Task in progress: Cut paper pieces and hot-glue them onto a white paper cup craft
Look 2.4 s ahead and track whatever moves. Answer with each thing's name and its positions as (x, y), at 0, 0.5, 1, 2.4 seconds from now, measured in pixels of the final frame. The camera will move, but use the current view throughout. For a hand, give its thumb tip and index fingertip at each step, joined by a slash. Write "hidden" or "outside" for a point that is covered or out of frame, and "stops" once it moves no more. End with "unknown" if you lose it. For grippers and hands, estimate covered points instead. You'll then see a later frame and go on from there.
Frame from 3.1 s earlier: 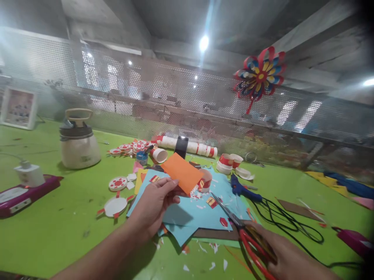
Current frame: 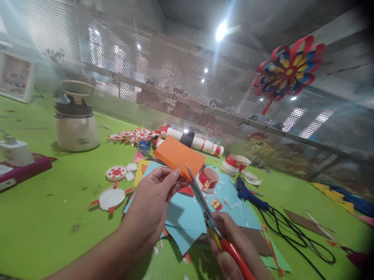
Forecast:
right hand: (217, 253)/(206, 232) (215, 253)/(206, 227) (218, 255)/(208, 235) (221, 260)/(209, 239)

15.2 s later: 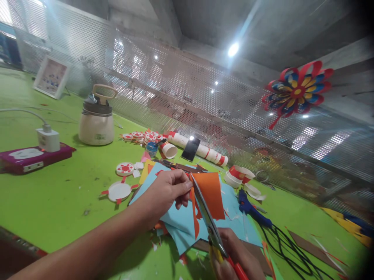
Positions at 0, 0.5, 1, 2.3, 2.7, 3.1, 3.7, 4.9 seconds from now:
red-handled scissors: hidden hidden (217, 234) outside stops
narrow orange paper strip: hidden hidden (196, 211) (198, 211) (201, 213) (201, 216) (200, 211) (212, 215)
left hand: (198, 183)/(187, 190) (197, 184)/(188, 191) (199, 185)/(189, 193) (200, 186)/(196, 191) (203, 187)/(199, 192) (202, 187)/(199, 192) (201, 187)/(198, 184) (212, 223)/(208, 222)

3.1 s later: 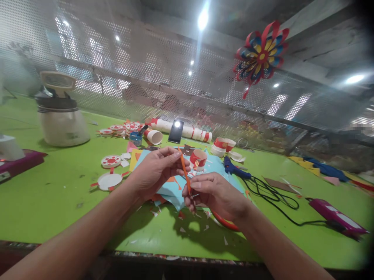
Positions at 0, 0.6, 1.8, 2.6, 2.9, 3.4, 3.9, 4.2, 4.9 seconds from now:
narrow orange paper strip: (186, 176) (186, 173) (197, 175) (193, 197) (194, 195) (201, 183) (202, 188) (192, 201) (194, 207)
left hand: (184, 154)/(182, 159) (183, 154)/(181, 153) (198, 180)/(195, 181) (202, 193)/(195, 192) (201, 199)/(196, 198) (200, 204)/(194, 205) (192, 181)/(198, 188) (207, 192)/(198, 197) (202, 193)/(199, 198)
right hand: (191, 189)/(186, 198) (188, 188)/(192, 194) (202, 179)/(199, 176) (200, 175)/(204, 179) (201, 173)/(205, 176) (209, 166)/(211, 169) (210, 169)/(211, 170) (201, 177)/(202, 180) (197, 178)/(200, 187)

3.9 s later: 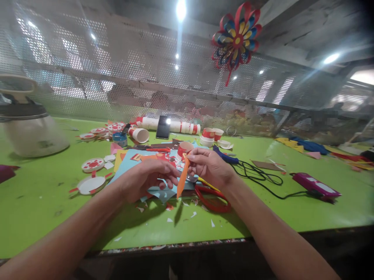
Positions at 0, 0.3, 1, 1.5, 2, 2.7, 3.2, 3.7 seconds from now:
narrow orange paper strip: (183, 177) (172, 191) (174, 197) (172, 195) (175, 193) (173, 194) (178, 180) (172, 194)
left hand: (172, 171)/(178, 178) (186, 180)/(180, 187) (182, 182)/(180, 187) (182, 178)/(177, 186) (183, 177)/(179, 185) (182, 177)/(176, 182) (166, 159)/(158, 161) (165, 186)/(174, 187)
right hand: (188, 158)/(191, 159) (180, 167)/(183, 170) (175, 168)/(181, 176) (186, 150)/(183, 166) (177, 165)/(183, 175) (174, 166)/(180, 176) (181, 159)/(186, 168) (172, 175)/(175, 181)

